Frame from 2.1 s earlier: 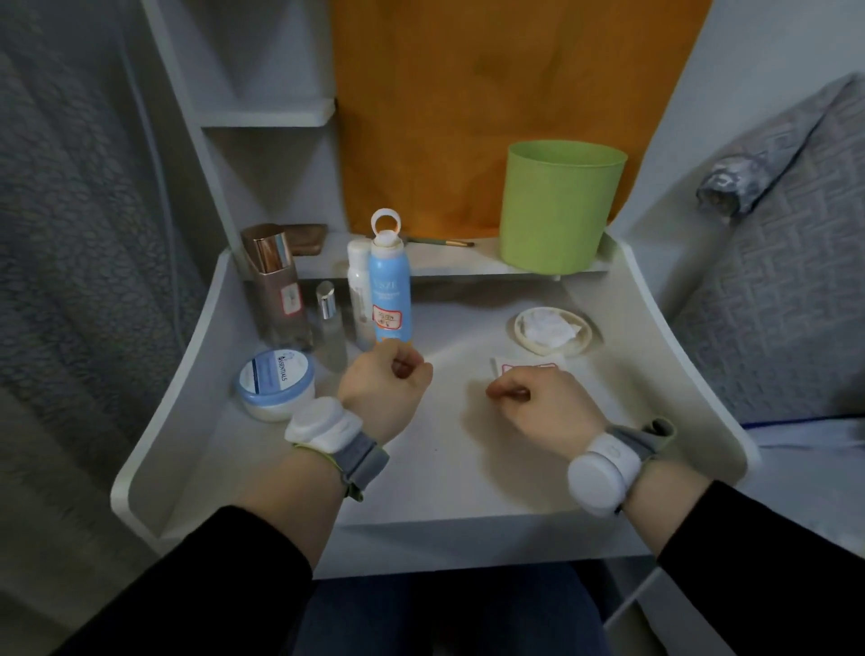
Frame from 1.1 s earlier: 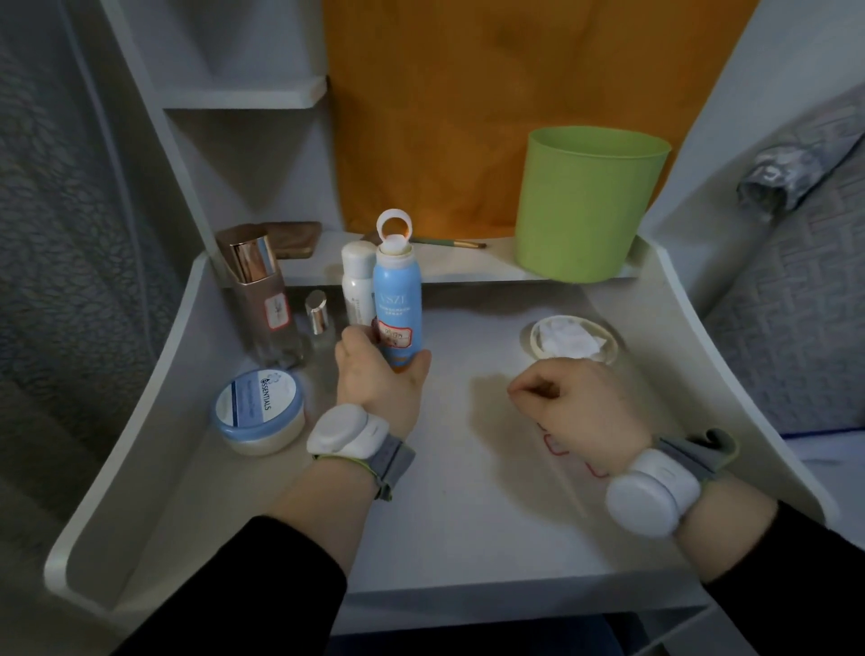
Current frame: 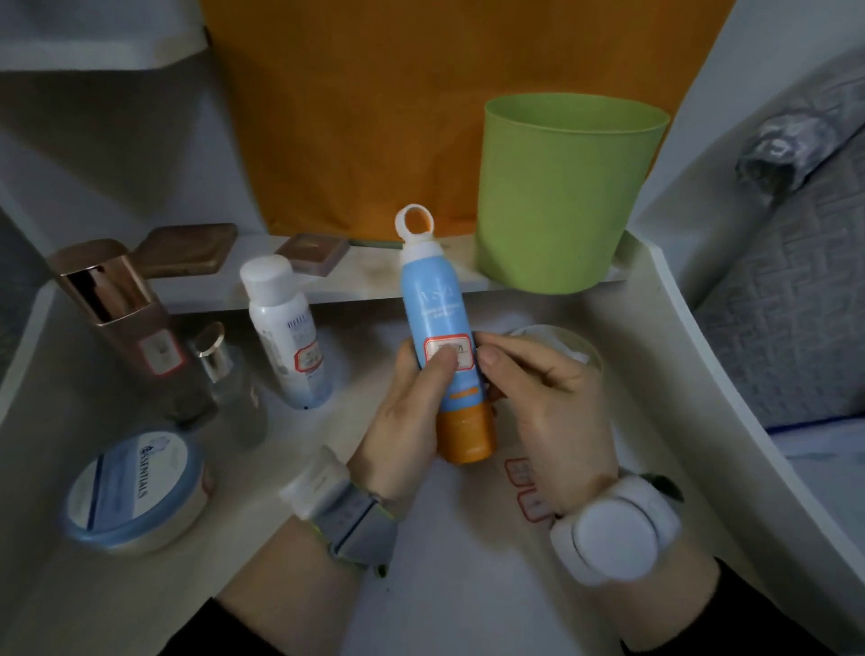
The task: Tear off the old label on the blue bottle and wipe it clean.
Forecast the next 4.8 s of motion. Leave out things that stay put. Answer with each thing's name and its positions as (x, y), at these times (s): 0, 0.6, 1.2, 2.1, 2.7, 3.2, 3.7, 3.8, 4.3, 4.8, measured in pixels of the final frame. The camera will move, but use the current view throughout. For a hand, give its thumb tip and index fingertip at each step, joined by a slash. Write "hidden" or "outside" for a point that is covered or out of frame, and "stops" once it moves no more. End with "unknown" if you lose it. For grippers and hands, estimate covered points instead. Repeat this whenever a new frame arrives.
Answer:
blue and orange spray bottle: (442, 344) (451, 332) (450, 329) (446, 330) (445, 327) (443, 325) (433, 323) (435, 324) (430, 324) (418, 322)
old red-bordered label (sunscreen): (449, 352) (459, 355) (466, 353) (460, 350) (461, 348) (464, 348) (460, 344) (459, 344) (467, 345) (456, 341)
left hand: (457, 353)/(459, 331) (434, 347)/(451, 309) (443, 349)/(447, 303) (431, 344)/(448, 311) (431, 344)/(443, 312) (433, 340)/(436, 305) (423, 336)/(429, 304) (432, 334)/(432, 306) (444, 340)/(436, 304) (431, 332)/(428, 299)
right hand: (483, 353)/(476, 335) (474, 355)/(480, 339) (479, 344)/(484, 327) (481, 343)/(480, 332) (481, 348)/(480, 342) (485, 346)/(480, 345) (487, 348)/(489, 335) (481, 351)/(479, 345) (485, 344)/(498, 331) (494, 339)/(469, 323)

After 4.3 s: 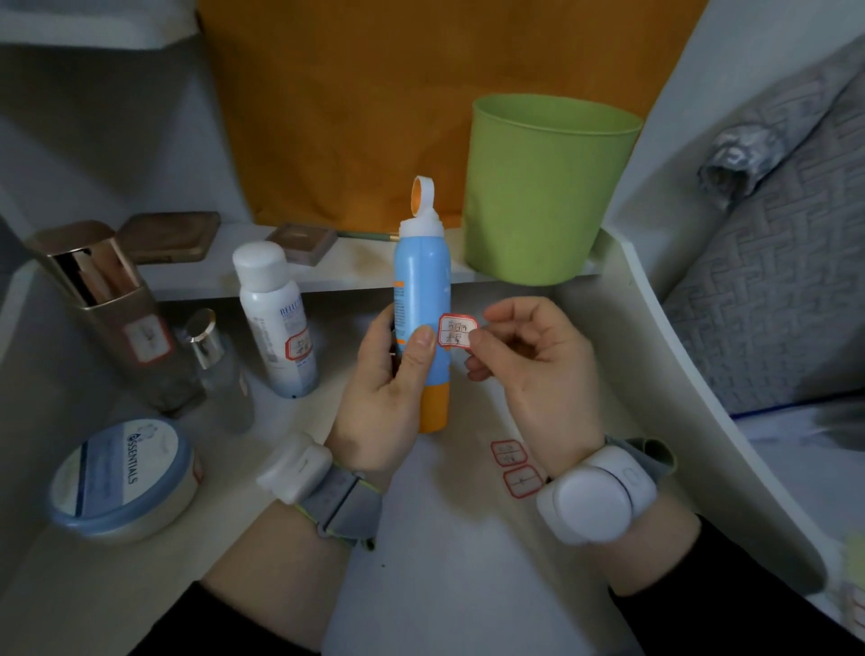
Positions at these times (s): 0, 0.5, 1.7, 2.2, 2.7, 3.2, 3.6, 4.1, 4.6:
blue and orange spray bottle: (423, 311) (415, 309) (405, 319) (417, 323) stops
old red-bordered label (sunscreen): (458, 330) (452, 325) (531, 185) hidden hidden hidden hidden hidden hidden
white wipe: hidden hidden (531, 346) (531, 346) (531, 346) (531, 346) (531, 346) (511, 343) (523, 328)
left hand: (436, 326)/(425, 294) (424, 319)/(419, 289) (416, 325)/(404, 301) (429, 328)/(415, 305) (428, 333)/(419, 303) (429, 330)/(420, 308) (431, 334)/(427, 307) (439, 321)/(429, 303) (429, 320)/(428, 305)
right hand: (472, 332)/(485, 319) (481, 326)/(458, 311) (537, 189)/(537, 195) (538, 130)/(524, 105) (548, 152)/(521, 124) (549, 146)/(537, 96) (550, 243)/(547, 192) (514, 344)/(520, 353) (535, 321)/(530, 327)

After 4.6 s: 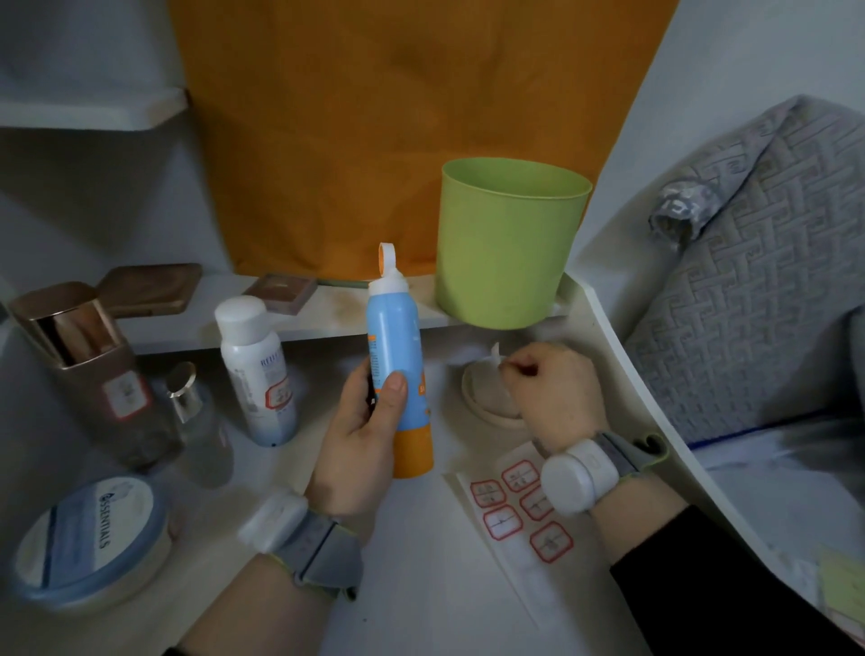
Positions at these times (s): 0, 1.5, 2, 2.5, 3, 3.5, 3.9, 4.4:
blue and orange spray bottle: (399, 365) (404, 375) (408, 373) (407, 368) (379, 353) (384, 354) (377, 352) (385, 358)
white wipe: (497, 368) (422, 396) (420, 418) (468, 375) (504, 387) (503, 396) (518, 402) (518, 402)
sheet of red-bordered labels: (537, 526) (537, 526) (537, 526) (537, 526) (537, 526) (537, 526) (536, 522) (522, 511)
new red-bordered label: (488, 492) (488, 492) (488, 492) (488, 492) (488, 492) (488, 492) (488, 492) (474, 468)
left hand: (406, 366)/(405, 351) (389, 378)/(419, 367) (396, 373)/(419, 368) (387, 375)/(429, 381) (423, 404)/(394, 356) (423, 407)/(386, 350) (415, 411)/(358, 354) (449, 401)/(429, 415)
right hand: (509, 361)/(504, 366) (417, 375)/(422, 374) (411, 389)/(413, 393) (468, 346)/(467, 350) (517, 370)/(504, 363) (519, 386)/(500, 372) (518, 441)/(504, 423) (523, 424)/(520, 404)

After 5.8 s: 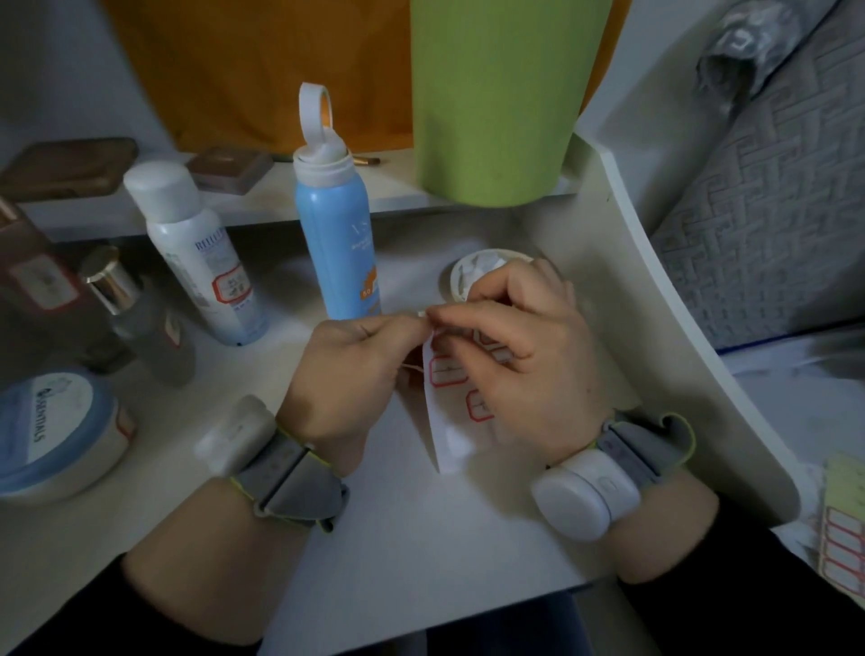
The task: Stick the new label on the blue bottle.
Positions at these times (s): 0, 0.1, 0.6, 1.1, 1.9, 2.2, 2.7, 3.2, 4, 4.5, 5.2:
blue and orange spray bottle: (339, 237) (339, 237) (339, 237) (339, 237) (339, 237) (339, 237) (339, 237) (339, 237) (335, 260) (358, 267) (369, 269)
sheet of red-bordered labels: (469, 392) (468, 392) (467, 410) (457, 425) (444, 431) (448, 445) stops
new red-bordered label: (441, 339) (440, 342) (442, 353) (441, 364) (453, 336) (442, 343) (422, 305) (419, 291) (387, 257) (355, 268) (371, 265)
left hand: (433, 319)/(445, 335) (433, 320)/(442, 342) (431, 326)/(441, 341) (419, 335)/(433, 353) (419, 339)/(417, 351) (403, 314)/(415, 316) (416, 303)/(415, 310) (384, 284)/(289, 250) (305, 216)/(357, 262) (292, 242)/(365, 267) (313, 244)/(373, 273)
right hand: (444, 325)/(435, 308) (442, 331)/(436, 316) (446, 326)/(443, 328) (443, 339)/(440, 344) (466, 318)/(462, 320) (442, 334)/(449, 329) (419, 302)/(442, 259) (412, 291)/(424, 252) (380, 256)/(407, 220) (364, 264)/(380, 223) (362, 265)/(376, 220)

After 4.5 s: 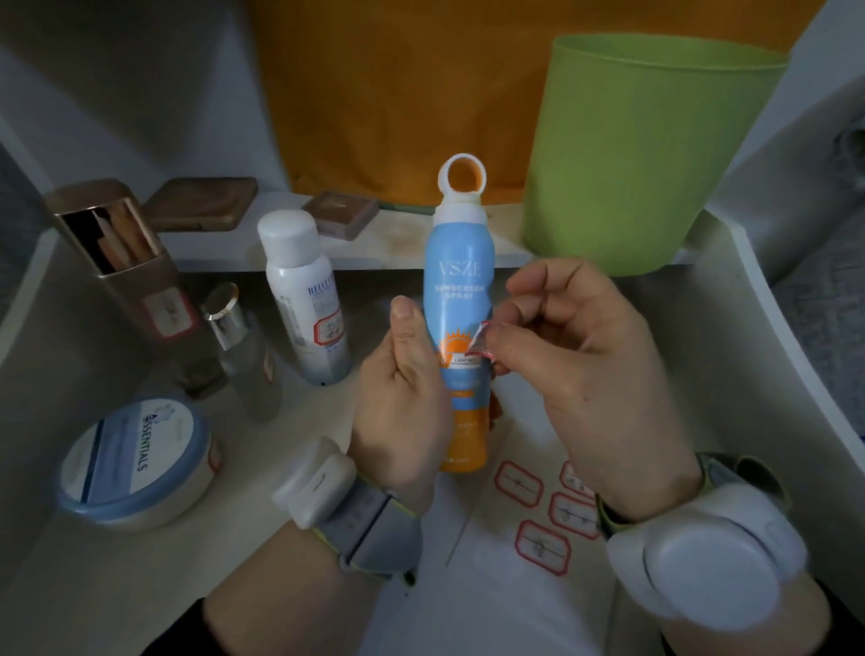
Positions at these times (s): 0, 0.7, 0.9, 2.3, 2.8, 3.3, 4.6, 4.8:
blue and orange spray bottle: (459, 325) (471, 328) (472, 328) (474, 332) (462, 332) (462, 330) (477, 293) (475, 296)
new red-bordered label: (478, 338) (497, 336) (499, 335) (482, 327) (476, 325) (469, 327) (472, 333) (470, 337)
left hand: (399, 294)/(470, 328) (421, 299)/(476, 333) (425, 298)/(484, 324) (453, 297)/(500, 333) (447, 303)/(492, 320) (431, 293)/(488, 334) (369, 357)/(369, 331) (348, 364)/(338, 328)
right hand: (481, 331)/(503, 289) (477, 330)/(498, 286) (475, 330)/(501, 285) (487, 318)/(501, 306) (488, 318)/(462, 312) (493, 313)/(459, 320) (456, 290)/(480, 260) (460, 312)/(503, 284)

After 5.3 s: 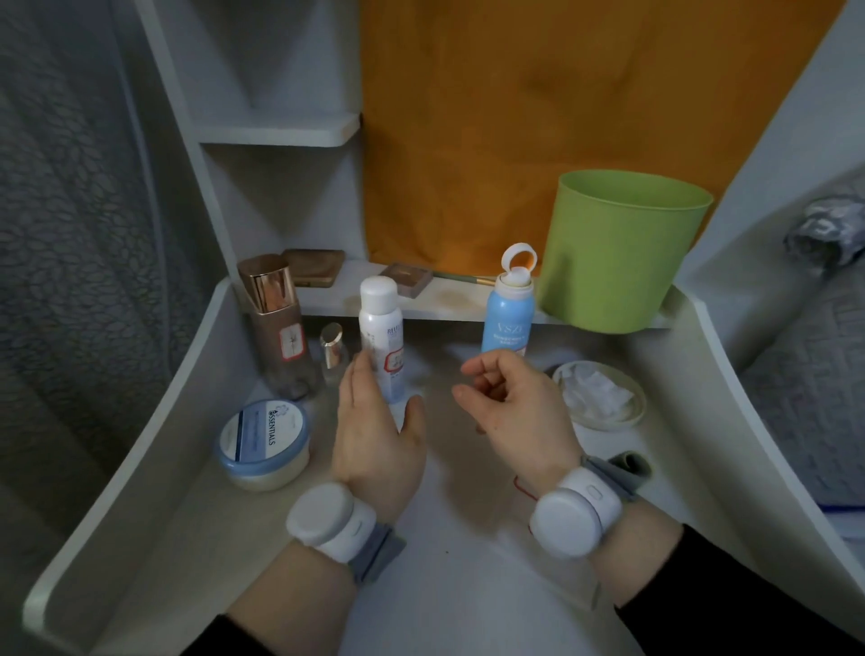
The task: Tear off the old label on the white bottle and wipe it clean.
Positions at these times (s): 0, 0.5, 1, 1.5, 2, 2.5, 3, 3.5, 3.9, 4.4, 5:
white spray bottle: (383, 339) (393, 337) (412, 343) (439, 342) (451, 348) (451, 349) (453, 347) (448, 346) (458, 344) (452, 346) (445, 344)
old red-bordered label (hydrating mist): (393, 360) (393, 360) (418, 351) (445, 360) (454, 367) (460, 369) (461, 370) (460, 368) (471, 361) stops
left hand: (414, 396)/(369, 347) (419, 366)/(362, 329) (417, 344)/(425, 352) (431, 341)/(447, 339) (440, 347)/(462, 348) (448, 345)/(463, 344) (487, 412)/(467, 357) (484, 408)/(463, 358) (477, 381)/(460, 342) (454, 362)/(455, 337) (457, 351)/(443, 333)
right hand: (454, 386)/(461, 372) (461, 399)/(462, 390) (468, 379)/(463, 362) (457, 379)/(464, 348) (465, 376)/(472, 349) (475, 367)/(477, 360) (484, 364)/(480, 370) (476, 369)/(477, 368) (487, 363)/(489, 364) stops

